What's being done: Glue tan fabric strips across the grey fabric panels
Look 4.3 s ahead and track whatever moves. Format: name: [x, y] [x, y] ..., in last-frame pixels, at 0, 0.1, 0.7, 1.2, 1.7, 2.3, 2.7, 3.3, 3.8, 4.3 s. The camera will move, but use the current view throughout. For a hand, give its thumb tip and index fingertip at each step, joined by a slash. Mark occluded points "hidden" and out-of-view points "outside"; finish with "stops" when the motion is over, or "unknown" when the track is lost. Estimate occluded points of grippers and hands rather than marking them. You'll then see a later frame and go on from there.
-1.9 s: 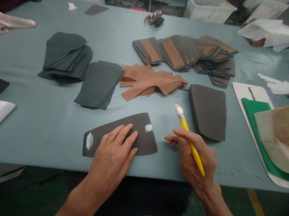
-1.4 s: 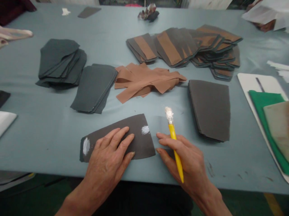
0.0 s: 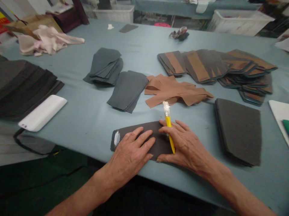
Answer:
yellow glue brush: [169, 126] [170, 127] [173, 125] [173, 126] [171, 126] [199, 128] [209, 143] [203, 146] [203, 143] [221, 141]
tan fabric strip: hidden hidden hidden hidden hidden hidden hidden [164, 95] [167, 91] [161, 83]
left hand: [148, 151]/[154, 140] [144, 149]/[150, 139] [130, 149]/[138, 142] [133, 150]/[138, 136] [150, 150]/[151, 132] [138, 126]/[140, 111] [105, 84]/[98, 75] [155, 103]/[153, 95] [155, 95]/[153, 94] [154, 86]/[149, 90]
right hand: [156, 158]/[159, 134] [156, 156]/[159, 134] [162, 156]/[164, 133] [163, 156]/[164, 133] [164, 155]/[163, 133] [184, 135]/[181, 134] [193, 147]/[190, 146] [195, 153]/[189, 153] [196, 150]/[190, 151] [214, 150]/[199, 145]

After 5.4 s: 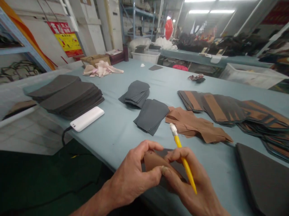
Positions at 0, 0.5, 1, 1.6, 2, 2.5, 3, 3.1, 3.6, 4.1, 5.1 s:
yellow glue brush: [182, 155] [154, 172] [162, 177] [161, 163] [162, 153] [159, 150] [157, 147] stops
tan fabric strip: [157, 164] [145, 192] [140, 189] [144, 172] [150, 163] [149, 162] [148, 160] [148, 160] [146, 158] stops
right hand: [163, 164]/[169, 163] [133, 214]/[147, 190] [144, 191]/[152, 188] [149, 171]/[151, 175] [153, 161]/[153, 164] [151, 159]/[152, 160] [150, 156]/[151, 157] stops

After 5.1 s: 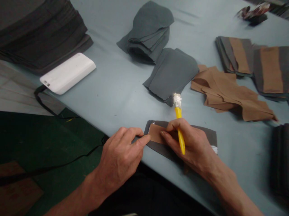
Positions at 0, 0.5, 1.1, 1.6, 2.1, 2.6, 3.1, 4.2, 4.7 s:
yellow glue brush: [179, 122] [179, 121] [179, 121] [176, 119] [222, 131] [240, 135] [239, 132] [260, 140] [241, 141]
tan fabric strip: [161, 135] [160, 135] [161, 136] [162, 135] [187, 141] [192, 141] [189, 140] [193, 142] [190, 142]
left hand: [139, 142]/[149, 137] [139, 142]/[149, 137] [148, 134]/[153, 130] [149, 133]/[152, 128] [151, 134]/[155, 127] [151, 133]/[153, 124] stops
right hand: [165, 134]/[169, 135] [166, 132]/[168, 136] [166, 133]/[168, 134] [164, 133]/[165, 133] [205, 141]/[211, 143] [220, 143]/[227, 144] [220, 142]/[223, 143] [232, 148]/[232, 149] [216, 150]/[218, 149]

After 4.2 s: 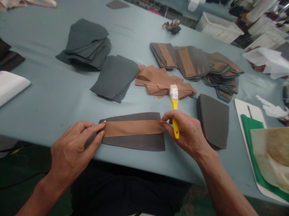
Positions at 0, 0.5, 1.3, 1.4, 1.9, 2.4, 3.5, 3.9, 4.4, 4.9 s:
yellow glue brush: [175, 111] [167, 116] [170, 117] [170, 117] [170, 117] [171, 115] [179, 142] [179, 142] [180, 142] [181, 146]
left hand: [100, 132]/[104, 125] [100, 132]/[104, 125] [99, 135]/[103, 125] [112, 141]/[116, 125] [142, 153]/[137, 125] [158, 151]/[151, 125] [164, 150]/[158, 125] [163, 153]/[163, 127] [165, 154]/[166, 130] [169, 160]/[167, 132]
right hand: [164, 123]/[163, 123] [156, 128]/[156, 127] [160, 130]/[159, 127] [160, 130]/[159, 127] [161, 129]/[160, 126] [160, 129]/[160, 125] [169, 146]/[168, 150] [169, 146]/[169, 151] [167, 147]/[169, 151] [169, 150]/[169, 154]

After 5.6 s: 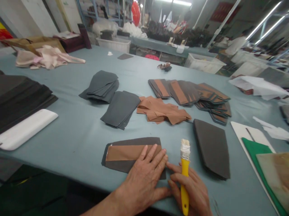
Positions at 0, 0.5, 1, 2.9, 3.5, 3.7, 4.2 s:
yellow glue brush: [185, 174] [190, 170] [194, 169] [229, 190] [185, 173] [179, 172] [176, 163]
grey fabric panel: [134, 157] [134, 157] [134, 157] [134, 157] [138, 158] [138, 159] [139, 176]
tan fabric strip: [132, 152] [132, 152] [132, 152] [132, 152] [138, 153] [138, 154] [139, 175]
left hand: [172, 189]/[169, 158] [168, 193]/[171, 162] [153, 145]/[155, 131] [191, 181]/[190, 161] [112, 145]/[116, 139] [114, 147]/[119, 142] [101, 197]/[103, 191]
right hand: [173, 177]/[171, 181] [178, 178]/[174, 182] [187, 180]/[181, 182] [196, 189]/[196, 187] [167, 175]/[168, 175] [164, 174]/[164, 174] [160, 170]/[162, 165]

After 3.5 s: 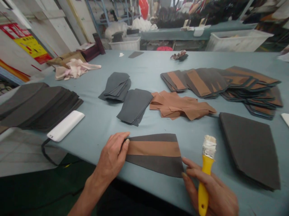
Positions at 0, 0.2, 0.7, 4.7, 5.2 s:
yellow glue brush: [206, 173] [198, 171] [195, 161] hidden hidden
grey fabric panel: [153, 154] [153, 155] [156, 171] hidden hidden
tan fabric strip: [153, 148] [153, 150] [155, 169] hidden hidden
dark teal fabric panel: [135, 106] [135, 106] [135, 106] [135, 105] [132, 99]
left hand: [127, 140]/[130, 134] [129, 142]/[133, 138] [121, 185]/[122, 180] [131, 114]/[133, 111] [133, 103]/[130, 105]
right hand: [185, 174]/[186, 173] [180, 171]/[181, 171] [176, 167]/[179, 162] unknown

